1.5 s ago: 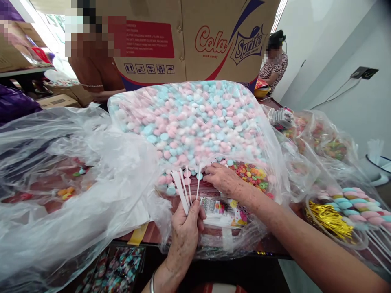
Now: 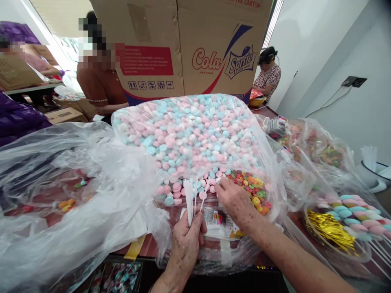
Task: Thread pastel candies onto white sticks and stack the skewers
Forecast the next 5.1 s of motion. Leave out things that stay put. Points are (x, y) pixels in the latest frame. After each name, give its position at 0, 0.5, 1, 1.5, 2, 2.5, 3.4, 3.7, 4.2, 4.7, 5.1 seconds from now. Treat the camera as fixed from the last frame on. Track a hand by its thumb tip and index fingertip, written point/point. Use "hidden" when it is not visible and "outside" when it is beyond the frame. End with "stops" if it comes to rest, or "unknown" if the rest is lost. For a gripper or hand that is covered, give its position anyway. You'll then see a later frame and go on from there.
bunch of white sticks: (189, 201) (191, 201) (192, 201) (191, 202) (205, 201) (206, 202) (205, 201) stops
white skewer stick: (202, 203) (203, 205) (204, 203) (204, 204) (215, 201) (216, 202) (214, 203) (210, 207) (210, 204) stops
pink and blue candy: hidden hidden hidden hidden (227, 181) (226, 184) (219, 189) (212, 199) (209, 203) stops
left hand: (203, 211)/(203, 216) (202, 211)/(203, 217) (202, 213)/(204, 217) (203, 213)/(204, 216) (208, 215)/(211, 223) (210, 215)/(212, 226) (209, 215)/(212, 221) (207, 214)/(209, 222) (206, 213)/(209, 215) (206, 213)/(209, 216) (208, 214)/(210, 222)
right hand: (219, 196)/(215, 196) (226, 189)/(217, 182) (217, 196)/(213, 198) (216, 200)/(211, 199) (230, 180)/(228, 177) (227, 183)/(220, 176) (223, 192)/(213, 183) (215, 203)/(203, 194) (236, 190)/(235, 193) (230, 201)/(228, 204) (228, 196)/(227, 199)

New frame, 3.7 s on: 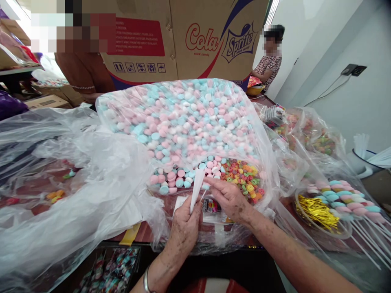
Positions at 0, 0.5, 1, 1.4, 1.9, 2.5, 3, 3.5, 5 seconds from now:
bunch of white sticks: (197, 189) (195, 187) (195, 188) (197, 187) (205, 191) (202, 190) (192, 185) (191, 188) (204, 190)
white skewer stick: (203, 195) (204, 191) (204, 192) (206, 191) (213, 194) (209, 192) (201, 189) (202, 190) (211, 194)
pink and blue candy: (206, 186) (203, 191) (204, 191) (206, 191) (212, 195) (208, 193) (201, 190) (202, 190) (211, 195)
orange ring candy: hidden hidden hidden hidden (225, 174) (223, 172) (145, 105) hidden hidden
left hand: (201, 201)/(203, 209) (200, 200)/(203, 202) (200, 200)/(203, 203) (202, 201)/(204, 208) (205, 204)/(211, 198) (204, 202)/(209, 205) (198, 200)/(202, 206) (198, 201)/(200, 208) (205, 204)/(208, 212)
right hand: (209, 190)/(197, 182) (230, 178)/(229, 181) (224, 188)/(222, 192) (222, 184)/(221, 187) (225, 174)/(226, 171) (225, 173)/(225, 171) (158, 99)/(146, 110) (220, 165)/(217, 169) (226, 174)/(223, 170)

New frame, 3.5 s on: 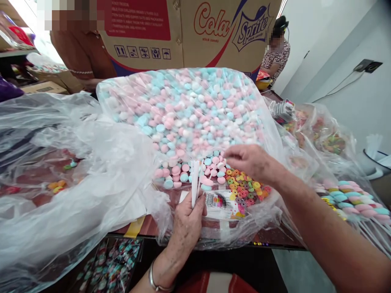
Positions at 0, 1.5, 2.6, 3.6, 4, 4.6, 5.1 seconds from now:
bunch of white sticks: (195, 182) (209, 186) (194, 182) (199, 183) (208, 185) (209, 186) (205, 184)
white skewer stick: (207, 185) (216, 190) (207, 184) (212, 185) (217, 188) (217, 188) (214, 186)
pink and blue candy: (207, 185) (216, 191) (206, 185) (211, 187) (215, 190) (215, 190) (212, 189)
yellow ring candy: hidden (230, 170) (209, 178) (214, 180) (219, 184) (219, 183) (216, 182)
left hand: (203, 196)/(204, 203) (211, 199)/(213, 208) (204, 195)/(204, 202) (207, 196)/(208, 204) (210, 198)/(213, 205) (210, 198)/(213, 206) (208, 197)/(210, 203)
right hand: (228, 160)/(224, 164) (234, 170)/(230, 165) (221, 174)/(216, 174) (224, 174)/(222, 169) (234, 164)/(233, 161) (229, 170)/(222, 161) (222, 178)/(214, 170)

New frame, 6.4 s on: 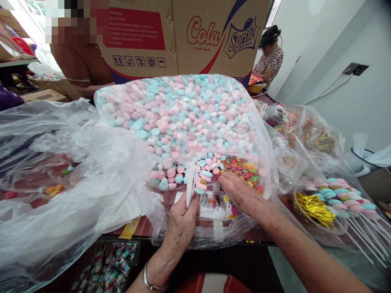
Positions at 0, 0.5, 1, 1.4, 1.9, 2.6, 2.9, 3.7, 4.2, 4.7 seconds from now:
bunch of white sticks: (190, 184) (193, 185) (195, 185) (196, 185) (204, 187) (189, 184) (181, 184) (190, 185) (200, 186) (199, 186)
white skewer stick: (203, 184) (205, 185) (205, 185) (207, 185) (212, 188) (203, 181) (197, 180) (204, 181) (210, 184) (209, 183)
pink and blue candy: (200, 189) (202, 190) (203, 190) (204, 190) (209, 193) (199, 189) (194, 188) (201, 189) (206, 191) (205, 191)
yellow ring candy: (203, 182) (205, 183) (206, 183) (207, 183) (212, 187) (202, 183) (197, 182) (204, 183) (209, 185) (208, 185)
pink and blue candy: (206, 176) (208, 177) (209, 177) (210, 178) (216, 182) (204, 177) (198, 175) (207, 177) (212, 180) (211, 179)
green ring candy: hidden hidden hidden hidden (223, 172) (208, 170) (201, 169) (210, 170) (217, 174) (216, 174)
left hand: (199, 196)/(201, 198) (199, 197)/(200, 207) (200, 197)/(200, 209) (201, 198)/(203, 207) (205, 199)/(211, 197) (197, 196)/(196, 209) (194, 195)/(193, 207) (198, 196)/(199, 205) (202, 198)/(201, 210) (202, 197)/(203, 207)
right hand: (227, 185)/(220, 189) (226, 181)/(220, 183) (225, 183)/(221, 187) (226, 182)/(221, 184) (225, 172)/(223, 170) (217, 162)/(213, 162) (217, 169)/(212, 170) (212, 171)/(213, 171) (223, 164)/(222, 161) (219, 168)/(216, 162)

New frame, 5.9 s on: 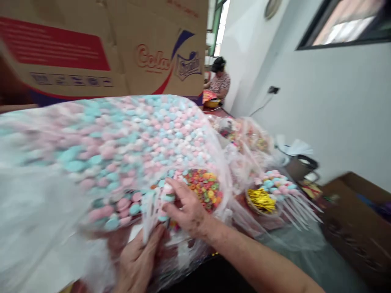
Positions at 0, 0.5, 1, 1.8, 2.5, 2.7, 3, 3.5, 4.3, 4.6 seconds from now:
bunch of white sticks: (150, 216) hidden hidden (152, 211) (150, 212) (150, 211) (151, 208) stops
white skewer stick: (164, 205) (285, 165) hidden hidden hidden hidden hidden hidden hidden hidden
right hand: (165, 206)/(164, 179) (285, 163)/(278, 149) (293, 168)/(285, 166) (191, 188)/(187, 189) (181, 190)/(176, 190) (181, 191)/(178, 194) (180, 189)/(178, 194) (181, 191)/(179, 194) stops

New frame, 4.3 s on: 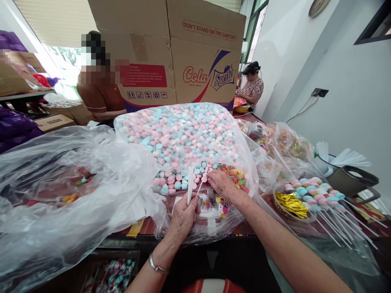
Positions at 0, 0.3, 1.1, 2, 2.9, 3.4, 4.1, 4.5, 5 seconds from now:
right hand: (209, 179)/(207, 182) (209, 179)/(207, 182) (209, 180)/(206, 182) (209, 183)/(207, 184) (210, 184)/(206, 184) (209, 185)/(205, 183) (214, 181)/(210, 180) (223, 182)/(220, 183) (222, 184)/(217, 186)

